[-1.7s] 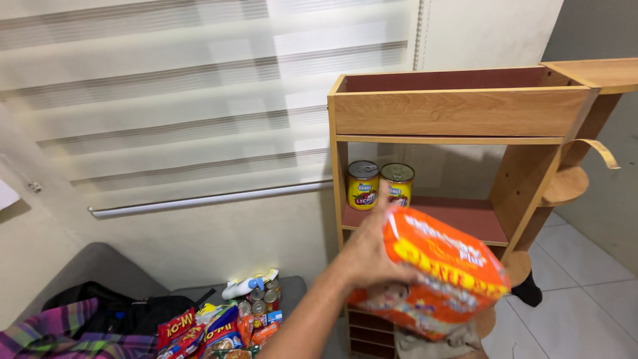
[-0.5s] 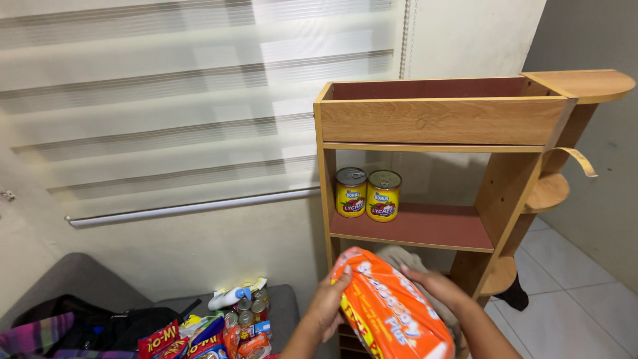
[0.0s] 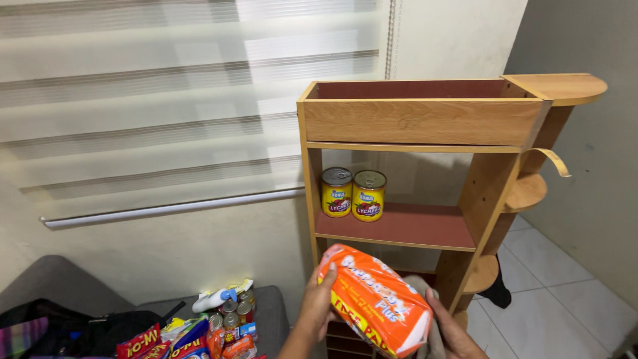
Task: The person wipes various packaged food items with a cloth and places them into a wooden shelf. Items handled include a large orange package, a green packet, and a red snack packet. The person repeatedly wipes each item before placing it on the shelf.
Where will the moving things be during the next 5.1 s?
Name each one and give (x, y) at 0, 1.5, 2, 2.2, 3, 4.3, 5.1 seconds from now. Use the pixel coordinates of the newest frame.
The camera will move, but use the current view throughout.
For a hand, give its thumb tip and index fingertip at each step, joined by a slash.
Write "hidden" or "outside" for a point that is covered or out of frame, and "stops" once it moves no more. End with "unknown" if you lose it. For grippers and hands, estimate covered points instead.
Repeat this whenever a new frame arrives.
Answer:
orange Sweetbaby diaper pack: (377, 301) (407, 308) (424, 287) (424, 288) (375, 280) (350, 282) (353, 283)
grey-beige wiping cloth: (431, 319) (453, 331) (456, 326) (454, 330) (413, 301) (387, 296) (378, 299)
left hand: (333, 265)/(336, 255) (372, 274)/(366, 273) (431, 303)/(425, 301) (427, 304)/(419, 307) (364, 293)/(366, 289) (348, 295)/(348, 292) (339, 302)/(339, 304)
right hand: (429, 293)/(404, 299) (444, 328)/(448, 324) (444, 321)/(449, 321) (440, 321)/(454, 321) (411, 289)/(412, 279) (385, 286)/(388, 282) (376, 294)/(377, 286)

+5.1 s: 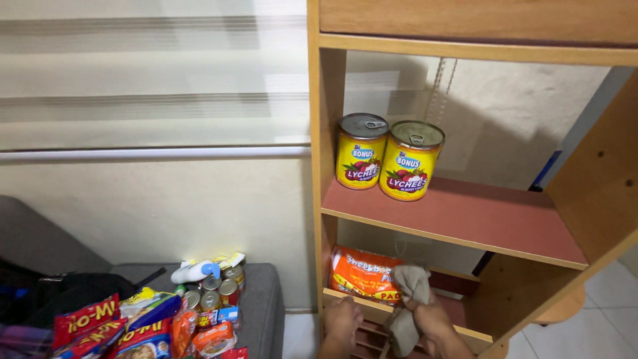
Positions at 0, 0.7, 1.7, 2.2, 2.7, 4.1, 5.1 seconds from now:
grey-beige wiping cloth: (408, 304) (322, 308) (211, 334) (152, 344) (176, 345) (236, 331) (236, 340)
left hand: (351, 297)/(350, 299) (298, 284)/(311, 288) (204, 318)/(213, 326) (126, 353)/outside outside (190, 330)/(189, 322) (140, 316)/(141, 322)
right hand: (405, 297)/(407, 286) (323, 295)/(318, 289) (212, 316)/(210, 311) (157, 323)/(152, 325) (175, 326)/(173, 326) (242, 313)/(234, 313) (235, 329)/(235, 325)

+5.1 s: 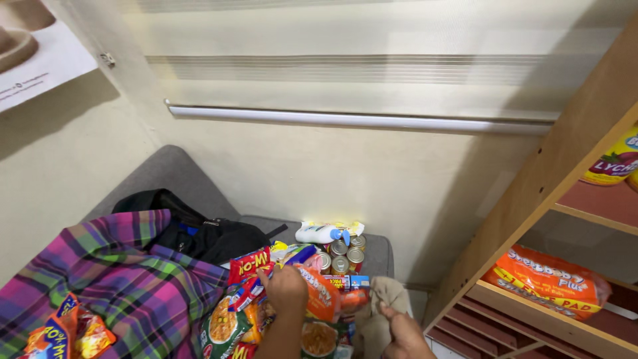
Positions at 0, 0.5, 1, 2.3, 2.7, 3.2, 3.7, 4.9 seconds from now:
crumpled orange Sweetbaby diaper pack: (318, 294) (315, 290) (317, 275) (425, 220) (484, 207) (527, 224) (530, 259) (538, 266)
grey-beige wiping cloth: (381, 314) (372, 322) (377, 312) (482, 291) (566, 273) outside outside outside
left hand: (293, 273)/(293, 278) (288, 267)/(291, 269) (287, 249)/(286, 247) (554, 175)/(549, 171) outside/(618, 112) (564, 181)/(565, 204) outside/(607, 205) outside/(613, 246)
right hand: (381, 304)/(376, 299) (373, 314)/(372, 312) (375, 308)/(370, 303) (501, 256)/(487, 235) (585, 254)/(552, 238) outside/(628, 251) outside outside

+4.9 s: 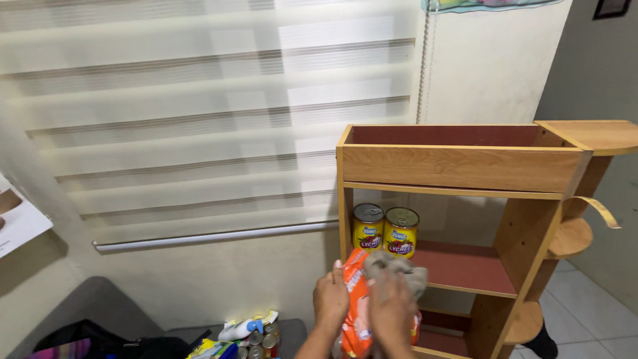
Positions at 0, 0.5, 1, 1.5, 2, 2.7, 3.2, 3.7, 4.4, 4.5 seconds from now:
crumpled orange Sweetbaby diaper pack: (357, 304) (361, 309) (354, 278) (372, 291) (393, 268) (371, 298) (382, 306) (383, 301) (389, 305) (384, 309)
grey-beige wiping cloth: (396, 277) (392, 281) (367, 283) (413, 324) (410, 336) (419, 264) (413, 274) (439, 318) (446, 338) (443, 331)
left hand: (336, 262)/(343, 283) (340, 261)/(347, 284) (308, 269)/(329, 282) (316, 252)/(337, 263) (377, 291)/(340, 250) (365, 320)/(332, 268) (368, 321)/(344, 270) (354, 281)/(349, 265) (343, 279)/(350, 277) (350, 283)/(359, 288)
right hand: (371, 283)/(383, 272) (375, 282)/(386, 278) (342, 305)/(357, 278) (431, 288)/(407, 285) (442, 301)/(416, 287) (403, 263)/(403, 276) (409, 258)/(404, 269) (447, 284)/(412, 281) (433, 292)/(407, 292) (431, 289)/(408, 290)

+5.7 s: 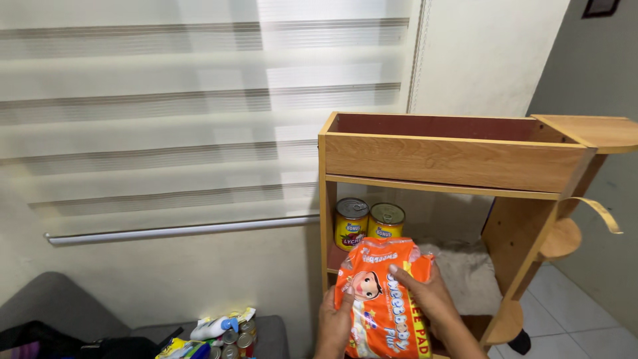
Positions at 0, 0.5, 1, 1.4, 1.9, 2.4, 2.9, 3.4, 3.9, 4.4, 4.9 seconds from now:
crumpled orange Sweetbaby diaper pack: (385, 301) (380, 313) (381, 322) (380, 333) (383, 329) (383, 314) (378, 310) (384, 326) (387, 323) (377, 316) (376, 308)
grey-beige wiping cloth: (464, 279) (464, 279) (464, 279) (464, 279) (464, 279) (464, 272) (449, 263) (387, 278) (376, 289) (421, 307) (424, 318)
left hand: (349, 289)/(346, 284) (359, 307)/(329, 279) (355, 289)/(356, 291) (367, 292)/(363, 292) (371, 311)/(361, 305) (346, 283)/(349, 288) (347, 282)/(354, 290) (363, 287)/(370, 289) (353, 281)/(365, 285) (338, 270)/(343, 272) (339, 266)/(337, 267)
right hand: (397, 268)/(406, 263) (411, 277)/(396, 283) (406, 281)/(397, 281) (389, 288)/(386, 293) (406, 278)/(402, 291) (420, 254)/(435, 252) (443, 263)/(455, 257) (366, 279)/(374, 269) (374, 288)/(381, 285) (421, 294)/(406, 292) (409, 302)/(403, 296)

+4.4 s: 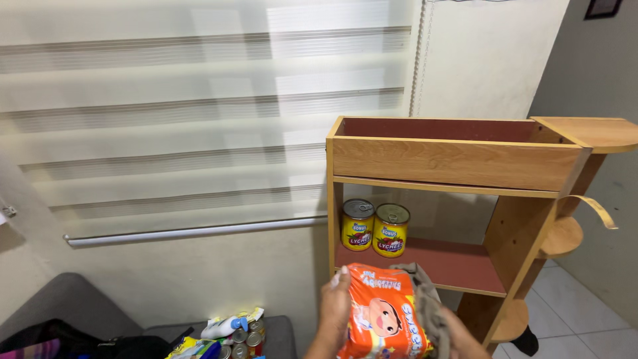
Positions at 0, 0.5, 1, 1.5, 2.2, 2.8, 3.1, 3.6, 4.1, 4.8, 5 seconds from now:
crumpled orange Sweetbaby diaper pack: (384, 314) (383, 306) (357, 315) (361, 324) (377, 326) (383, 293) (392, 311) (378, 283) (372, 321) (366, 328) (365, 330)
grey-beige wiping cloth: (427, 304) (429, 314) (408, 313) (360, 276) (411, 298) (426, 332) (423, 349) (406, 315) (402, 301) (391, 295) (396, 298)
left hand: (345, 269)/(351, 271) (346, 265)/(345, 267) (311, 270)/(326, 277) (332, 273)/(345, 285) (313, 278)/(328, 281) (348, 288)/(333, 286) (366, 287)/(357, 280) (362, 288)/(352, 290) (367, 284)/(359, 289) (363, 285)/(367, 296) (360, 280)/(366, 291)
right hand: (427, 292)/(413, 291) (415, 299)/(410, 294) (404, 296)/(393, 306) (363, 274)/(366, 276) (408, 294)/(385, 294) (434, 290)/(414, 283) (443, 307)/(422, 298) (396, 303)/(416, 312) (401, 292)/(407, 289) (392, 285)/(397, 295) (397, 289)/(404, 298)

